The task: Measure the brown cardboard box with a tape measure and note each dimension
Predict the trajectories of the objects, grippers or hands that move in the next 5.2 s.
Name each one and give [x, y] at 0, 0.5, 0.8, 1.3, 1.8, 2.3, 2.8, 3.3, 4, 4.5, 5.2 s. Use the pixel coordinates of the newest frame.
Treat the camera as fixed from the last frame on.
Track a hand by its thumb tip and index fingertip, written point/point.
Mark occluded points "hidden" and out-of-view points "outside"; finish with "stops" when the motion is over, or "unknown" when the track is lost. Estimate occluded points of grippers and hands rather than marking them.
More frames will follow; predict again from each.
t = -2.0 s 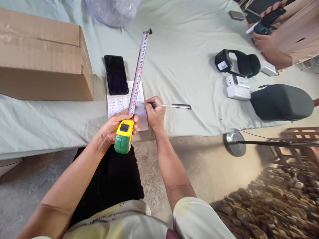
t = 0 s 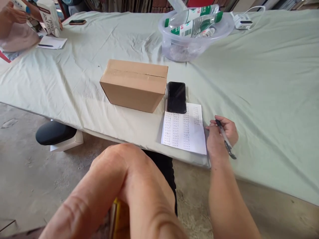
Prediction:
yellow and green tape measure: hidden hidden hidden [115, 168] [121, 164] [128, 171] [135, 163] [135, 164] [136, 164] [106, 156] [74, 117]
clear pen with black cap: [225, 138] [218, 130] [210, 128] [217, 127] [234, 123] stops
brown cardboard box: [135, 85] [135, 85] [135, 85] [135, 85] [130, 88] [136, 89] [139, 82] [136, 84] [140, 82] [134, 92] [131, 89]
right hand: [211, 126]/[214, 118] [215, 121]/[210, 118] [213, 121]/[202, 117] [167, 113]/[190, 71] [150, 103]/[164, 62] [152, 109]/[178, 69] [153, 111]/[189, 63] [151, 111]/[180, 68] [152, 113]/[187, 67] [167, 94]/[172, 66] [163, 99]/[164, 67]

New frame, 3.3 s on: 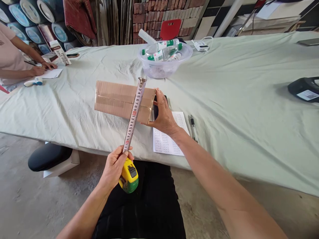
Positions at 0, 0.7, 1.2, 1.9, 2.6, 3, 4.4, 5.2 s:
yellow and green tape measure: [129, 176] [131, 176] [101, 171] [70, 137] [76, 127] [75, 123] [74, 135] [123, 179]
brown cardboard box: [125, 102] [127, 100] [123, 108] [121, 106] [128, 106] [132, 107] [128, 103] [127, 108]
left hand: [130, 151]/[132, 149] [131, 153]/[134, 152] [111, 152]/[113, 150] [88, 124]/[91, 104] [93, 119]/[92, 123] [92, 117]/[89, 120] [92, 129]/[93, 131] [127, 154]/[129, 152]
right hand: [139, 123]/[155, 88] [140, 125]/[160, 87] [148, 108]/[150, 86] [147, 113]/[144, 87] unknown

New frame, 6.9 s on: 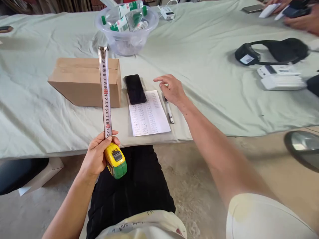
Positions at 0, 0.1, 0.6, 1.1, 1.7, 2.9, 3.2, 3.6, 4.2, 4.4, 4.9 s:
yellow and green tape measure: [116, 160] [127, 155] [155, 137] [148, 137] [152, 139] stops
clear pen with black cap: [168, 110] [168, 110] [177, 113] [185, 106] [189, 102] [184, 105] stops
left hand: [115, 137]/[116, 134] [126, 130]/[128, 126] [159, 121]/[161, 115] [157, 120]/[162, 112] [159, 121]/[160, 115] [155, 122]/[157, 116] stops
right hand: [158, 84]/[152, 82] [169, 92]/[161, 91] [182, 109]/[178, 111] [171, 102]/[177, 103] [166, 102]/[169, 105] [163, 109]/[164, 110] stops

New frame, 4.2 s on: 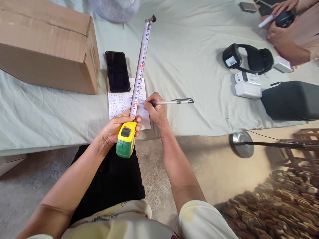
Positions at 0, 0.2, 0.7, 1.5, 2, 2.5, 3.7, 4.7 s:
yellow and green tape measure: [126, 139] [126, 139] [126, 139] [126, 139] [126, 139] [126, 139] [126, 142] [26, 163]
clear pen with black cap: [168, 102] [167, 102] [169, 102] [171, 102] [171, 101] [171, 101] [166, 109] [155, 104]
left hand: [136, 119]/[138, 112] [136, 119]/[138, 111] [136, 119]/[139, 110] [137, 119]/[141, 109] [136, 119]/[141, 110] [136, 120]/[140, 110] [136, 122]/[143, 111] [19, 134]/[10, 121]
right hand: [146, 103]/[148, 105] [146, 103]/[148, 105] [147, 102]/[149, 105] [149, 102]/[151, 104] [149, 102]/[152, 105] [149, 101]/[151, 104] [153, 96]/[151, 93] [151, 97]/[146, 87]

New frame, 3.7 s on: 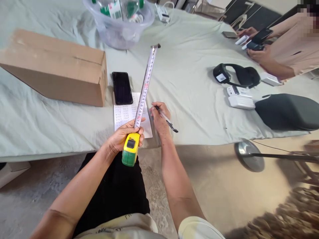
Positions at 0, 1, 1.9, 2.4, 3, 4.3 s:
yellow and green tape measure: [131, 148] [46, 163] [31, 133] [39, 116] [28, 166] [91, 234]
clear pen with black cap: [166, 119] [156, 118] [153, 134] stops
brown cardboard box: [60, 68] [60, 68] [60, 68] [60, 68] [71, 104] [60, 121]
left hand: [140, 129]/[145, 120] [45, 137]/[40, 126] [21, 113]/[14, 110] [31, 101]/[24, 95] [27, 146]/[29, 133] [91, 201]/[94, 189]
right hand: [154, 108]/[152, 105] [152, 108]/[147, 99] [114, 104]/[120, 88] [96, 102]/[108, 67] [95, 130]/[100, 76] [90, 150]/[106, 103]

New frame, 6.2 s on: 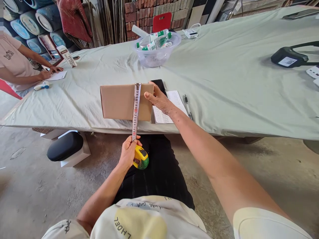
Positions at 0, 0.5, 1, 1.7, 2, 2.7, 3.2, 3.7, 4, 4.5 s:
yellow and green tape measure: [141, 157] [139, 157] [95, 149] [90, 130] [90, 130] [89, 126] [99, 112] [94, 111] [130, 113] [175, 125]
clear pen with black cap: [188, 106] [188, 106] [188, 106] [188, 106] [188, 106] [188, 106] [188, 106] [195, 102] [211, 89] [201, 97]
brown cardboard box: [127, 102] [126, 103] [126, 96] [127, 102] [130, 102] [130, 101] [118, 82] stops
left hand: [139, 140]/[139, 139] [138, 139]/[138, 138] [107, 136]/[107, 120] [104, 122]/[107, 113] [101, 122]/[107, 116] [103, 119]/[107, 113] [109, 104]/[108, 95] [106, 103]/[105, 105] [139, 102]/[140, 100] [179, 111]/[184, 109]
right hand: [143, 94]/[147, 82] [143, 93]/[147, 83] [141, 82]/[143, 88] [139, 84]/[142, 90] [145, 91]/[145, 86] [141, 104]/[141, 94] [184, 91]/[176, 90] [200, 102]/[196, 104] [202, 89]/[203, 87] [187, 102]/[187, 101]

